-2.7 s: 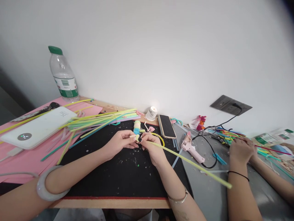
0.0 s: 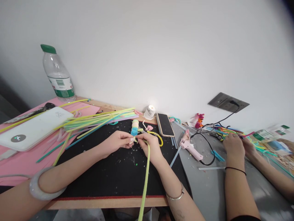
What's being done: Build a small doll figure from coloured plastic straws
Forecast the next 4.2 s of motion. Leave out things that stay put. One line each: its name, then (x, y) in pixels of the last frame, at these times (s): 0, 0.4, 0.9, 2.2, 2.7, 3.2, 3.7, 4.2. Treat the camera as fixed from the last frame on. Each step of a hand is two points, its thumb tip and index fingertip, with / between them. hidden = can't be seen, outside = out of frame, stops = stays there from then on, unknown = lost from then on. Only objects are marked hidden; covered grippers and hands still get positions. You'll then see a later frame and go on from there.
pale yellow-green pipe cleaner: (147, 171) (169, 164) (176, 145) (164, 134) (168, 142) (166, 132) (170, 135) (168, 135)
left hand: (136, 140)/(135, 143) (135, 136)/(136, 138) (136, 138)/(135, 140) (136, 154)/(132, 157) (136, 151)/(136, 151) (135, 135)/(137, 133) (136, 138)/(138, 134) (136, 138)/(139, 134)
right hand: (139, 140)/(134, 139) (139, 138)/(138, 134) (141, 136)/(143, 134) (134, 143)/(137, 144) (132, 144)/(132, 147) (139, 136)/(141, 140) (140, 135)/(141, 137) (137, 137)/(140, 138)

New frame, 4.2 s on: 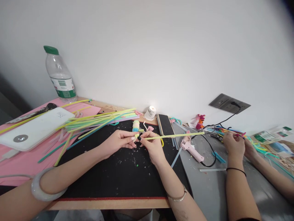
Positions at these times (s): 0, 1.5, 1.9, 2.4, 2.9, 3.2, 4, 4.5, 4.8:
pale yellow-green pipe cleaner: (169, 136) (170, 140) (169, 142) (165, 139) (155, 131) (158, 133) (166, 141) (168, 135) (168, 137)
left hand: (137, 139)/(140, 135) (136, 137)/(137, 137) (136, 137)/(137, 138) (135, 138)/(136, 136) (137, 142)/(137, 138) stops

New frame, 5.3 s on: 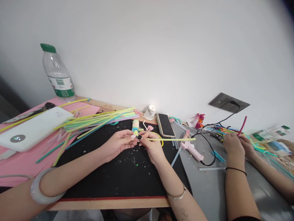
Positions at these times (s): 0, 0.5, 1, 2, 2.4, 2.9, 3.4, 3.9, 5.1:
pale yellow-green pipe cleaner: (165, 140) (159, 139) (158, 141) (162, 141) (160, 137) (156, 140) (157, 139) (163, 141) (160, 131)
left hand: (137, 137)/(137, 137) (137, 144)/(135, 147) (137, 147)/(134, 150) (138, 138)/(135, 142) (137, 136)/(134, 141) (138, 141)/(135, 149) (137, 139)/(136, 149) (138, 139)/(135, 138) (139, 138)/(136, 141)
right hand: (139, 137)/(142, 140) (140, 144)/(141, 142) (140, 147)/(135, 145) (138, 139)/(139, 139) (140, 138)/(142, 139) (137, 144)/(133, 138) (138, 142)/(134, 139) (136, 139)/(136, 138) (138, 137)/(139, 137)

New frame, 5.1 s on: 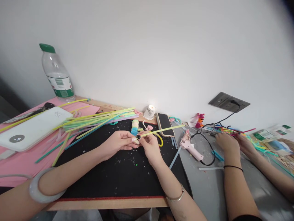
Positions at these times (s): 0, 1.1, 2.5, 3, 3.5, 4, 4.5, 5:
pale yellow-green pipe cleaner: (159, 131) (158, 130) (157, 129) (147, 127) (140, 131) (137, 131) (141, 124) (142, 124)
left hand: (138, 138)/(135, 141) (137, 143)/(134, 144) (138, 142)/(133, 146) (135, 145)/(133, 148) (134, 146)/(133, 150) (133, 145)/(129, 150) (137, 141)/(133, 148) (135, 144)/(132, 149)
right hand: (137, 137)/(138, 137) (136, 137)/(139, 139) (135, 139)/(138, 141) (135, 140)/(139, 141) (134, 143)/(137, 146) (135, 141)/(140, 148) (136, 138)/(140, 145) (135, 140)/(136, 144)

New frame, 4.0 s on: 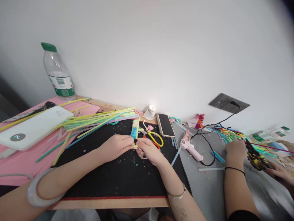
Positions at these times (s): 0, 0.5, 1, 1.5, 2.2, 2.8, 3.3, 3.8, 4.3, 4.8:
pale yellow-green pipe cleaner: (137, 131) (142, 125) (143, 124) (149, 128) (149, 132) (144, 129) (147, 129) (139, 133) (148, 128) (144, 131)
left hand: (134, 145)/(130, 150) (138, 141)/(134, 148) (136, 144)/(133, 149) (137, 142)/(134, 148) (135, 144)/(135, 149) (136, 146)/(134, 149) (138, 145)/(133, 149) (136, 146)/(133, 151) (137, 137)/(134, 146) (135, 142)/(135, 148)
right hand: (136, 141)/(141, 148) (137, 138)/(140, 145) (136, 140)/(136, 144) (139, 136)/(142, 143) (138, 145)/(139, 148) (137, 142)/(142, 149) (136, 141)/(138, 150) (137, 143)/(140, 150) (138, 138)/(139, 146) (138, 141)/(142, 148)

